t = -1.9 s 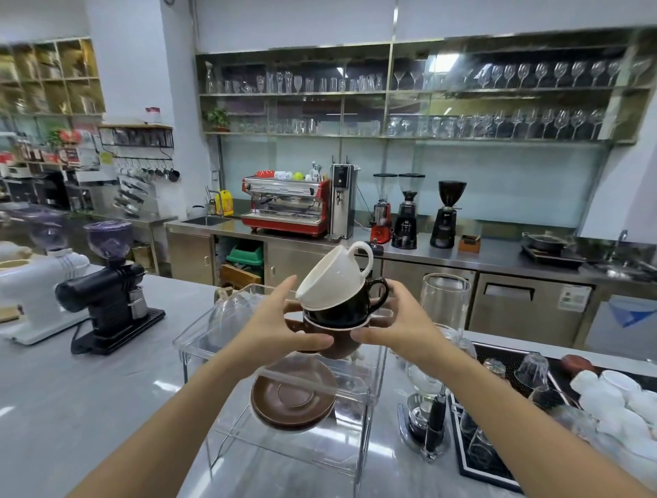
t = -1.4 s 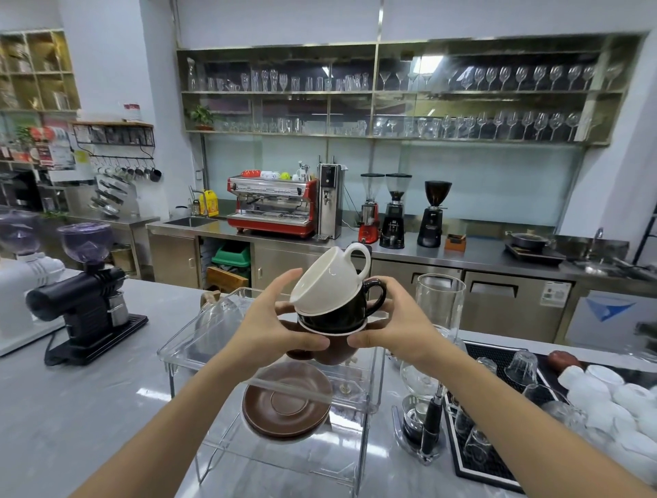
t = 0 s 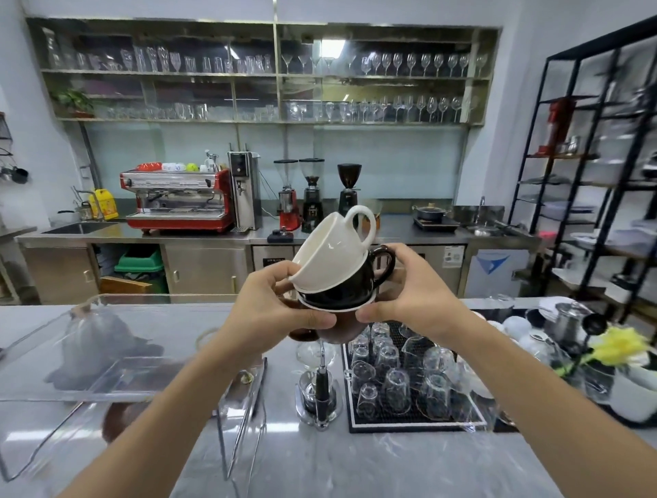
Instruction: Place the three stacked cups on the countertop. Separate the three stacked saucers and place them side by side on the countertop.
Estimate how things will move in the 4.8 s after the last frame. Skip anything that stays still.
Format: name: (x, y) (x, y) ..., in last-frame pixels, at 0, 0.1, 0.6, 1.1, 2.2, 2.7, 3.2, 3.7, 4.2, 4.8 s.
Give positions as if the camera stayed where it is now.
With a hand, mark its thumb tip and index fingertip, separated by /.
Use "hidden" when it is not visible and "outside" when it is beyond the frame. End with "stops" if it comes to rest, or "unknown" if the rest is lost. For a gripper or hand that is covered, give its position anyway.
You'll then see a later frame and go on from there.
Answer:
white cup: (330, 254) (338, 264) (335, 341) (324, 397) (325, 416) stops
black cup with white interior: (344, 292) (353, 301) (352, 378) (342, 432) (342, 450) stops
brown cup with white interior: (342, 327) (352, 336) (351, 405) (340, 458) (337, 467) (331, 469) stops
left hand: (333, 326)/(315, 286) (343, 337)/(323, 296) (345, 415)/(322, 375) (331, 467)/(309, 434) (330, 477)/(311, 447) (331, 477)/(315, 421) outside/(295, 462) outside outside outside/(56, 453)
right hand: (357, 322)/(363, 261) (366, 330)/(372, 271) (363, 404)/(366, 339) (352, 456)/(351, 395) (347, 470)/(349, 411) (350, 472)/(366, 404) outside/(353, 452) outside/(303, 484) outside outside/(147, 411)

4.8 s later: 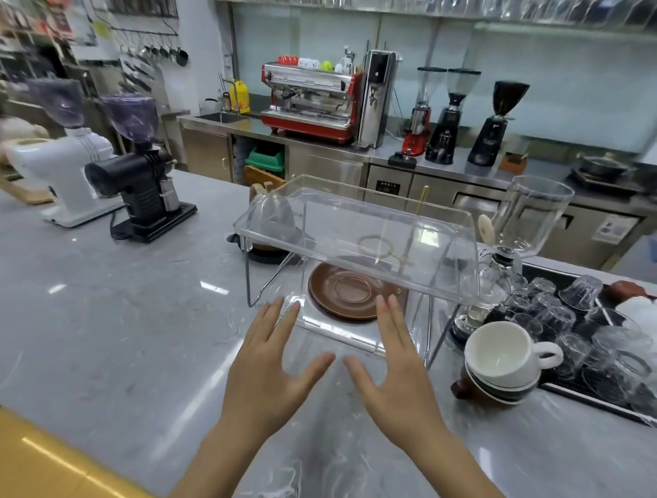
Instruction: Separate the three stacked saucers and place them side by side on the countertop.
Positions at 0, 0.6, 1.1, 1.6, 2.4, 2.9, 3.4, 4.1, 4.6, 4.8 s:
brown saucer: (352, 289) (350, 288) (350, 289) (344, 286) (312, 362) (326, 435) (385, 485) outside (608, 497) (616, 481)
left hand: (332, 355)/(298, 300) (328, 288)/(321, 263) (324, 285)/(320, 285) (314, 283)/(326, 264) (270, 365)/(269, 331) (285, 428)/(285, 393) (342, 468)/(346, 435) (480, 492)/(483, 450) (546, 457)/(573, 443) (555, 446)/(584, 431)
right hand: (344, 353)/(381, 292) (368, 294)/(378, 279) (380, 296)/(379, 276) (373, 297)/(371, 277) (346, 366)/(358, 323) (358, 439)/(368, 392) outside/(430, 458) outside/(574, 497) outside/(645, 479) outside/(650, 461)

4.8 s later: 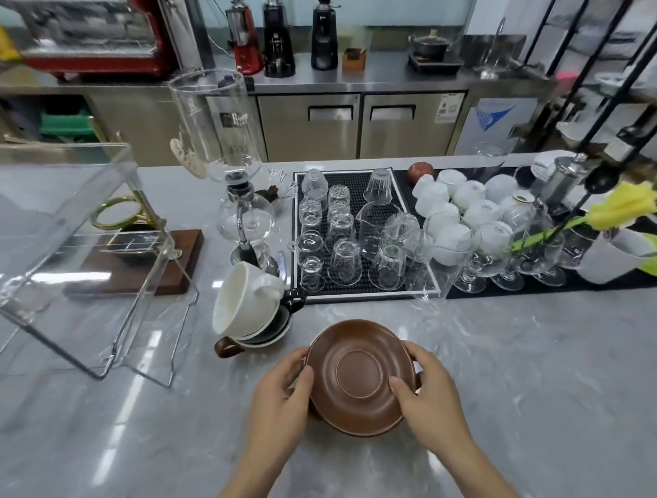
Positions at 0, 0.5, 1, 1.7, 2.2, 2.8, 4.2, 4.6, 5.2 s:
brown saucer: (359, 377) (366, 349) (366, 340) (367, 339) (367, 339) (366, 338) (214, 479) (197, 488) (196, 486)
left hand: (309, 369)/(322, 348) (320, 349)/(322, 329) (322, 342)/(323, 322) (324, 338)/(329, 324) (329, 335)/(319, 367) (327, 343)/(314, 370) (167, 480)/outside (152, 489)/outside (155, 485)/outside
right hand: (390, 380)/(390, 343) (394, 350)/(396, 318) (392, 339)/(392, 308) (393, 339)/(390, 310) (406, 320)/(417, 338) (404, 323)/(422, 347) (268, 448)/(282, 485) (255, 458)/(268, 496) (259, 452)/(271, 496)

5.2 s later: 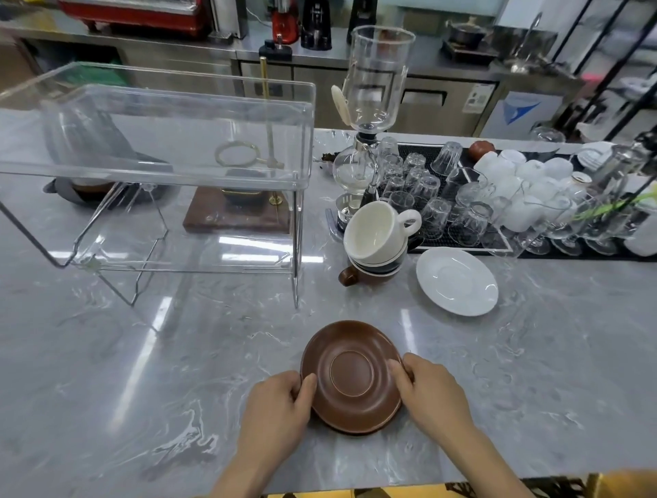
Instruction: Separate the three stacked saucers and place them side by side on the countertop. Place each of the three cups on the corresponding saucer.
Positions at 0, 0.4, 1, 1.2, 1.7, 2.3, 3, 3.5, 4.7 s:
brown saucer: (351, 375) (351, 377) (370, 376) (399, 374) (460, 378) (467, 383) (471, 383) (470, 373) (470, 373)
left hand: (313, 373)/(290, 408) (311, 376)/(291, 409) (330, 375)/(310, 410) (364, 373)/(344, 408) (444, 380)/(437, 415) (455, 388)/(454, 423) (465, 388)/(462, 422) (450, 360)/(412, 333) (404, 256)/(362, 216)
right hand: (392, 356)/(411, 386) (393, 359)/(410, 390) (415, 363)/(439, 399) (449, 362)/(476, 399) (514, 363)/(550, 396) (520, 361)/(553, 393) (520, 361)/(561, 392) (477, 354)/(472, 317) (417, 228)/(418, 208)

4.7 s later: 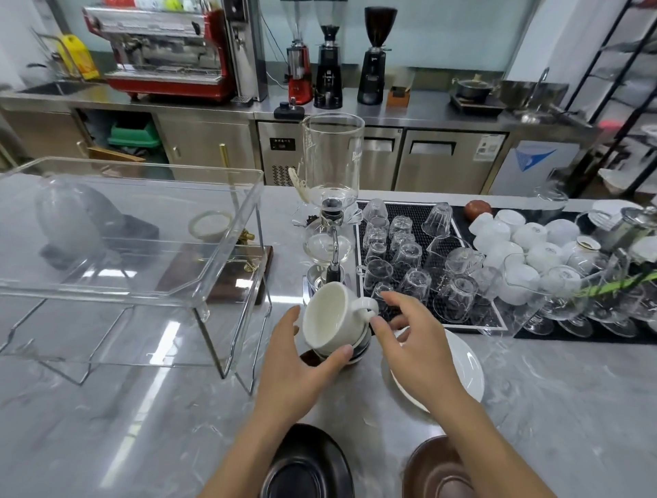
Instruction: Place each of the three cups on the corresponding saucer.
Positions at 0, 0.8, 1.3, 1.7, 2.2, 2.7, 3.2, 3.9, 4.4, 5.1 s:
white cup: (334, 318) (332, 316) (374, 299) (433, 321) (441, 339) (447, 348) (446, 351) stops
black cup with white interior: (356, 345) (356, 345) (356, 345) (356, 345) (356, 345) (356, 345) (356, 345) (356, 345) (356, 345) (338, 326)
left hand: (352, 353)/(312, 301) (352, 346)/(319, 304) (397, 336)/(359, 282) (453, 358)/(422, 302) (448, 364)/(442, 330) (454, 374)/(447, 339) (460, 382)/(437, 335) (450, 378)/(431, 334) (391, 369)/(367, 328) (354, 354)/(314, 302)
right hand: (371, 318)/(376, 294) (372, 313)/(365, 297) (426, 311)/(424, 297) (475, 338)/(474, 323) (475, 356)/(466, 339) (473, 366)/(470, 357) (474, 370)/(464, 360) (480, 374)/(482, 339) (429, 351)/(427, 330) (388, 326)/(386, 304)

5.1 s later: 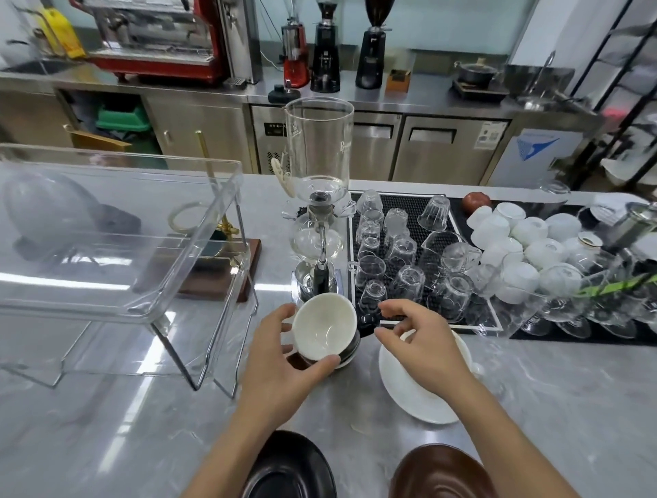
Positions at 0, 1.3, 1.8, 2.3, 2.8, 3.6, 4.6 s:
black cup with white interior: (325, 328) (318, 334) (301, 386) (274, 446) (264, 492) outside outside
left hand: (339, 362)/(298, 304) (337, 380)/(302, 310) (315, 451)/(280, 365) outside/(244, 436) outside/(235, 486) outside/(236, 494) outside/(247, 439)
right hand: (377, 329)/(375, 306) (361, 332)/(360, 329) (346, 395)/(345, 390) (325, 451)/(319, 451) (319, 492)/(310, 491) outside (332, 484)/(330, 448)

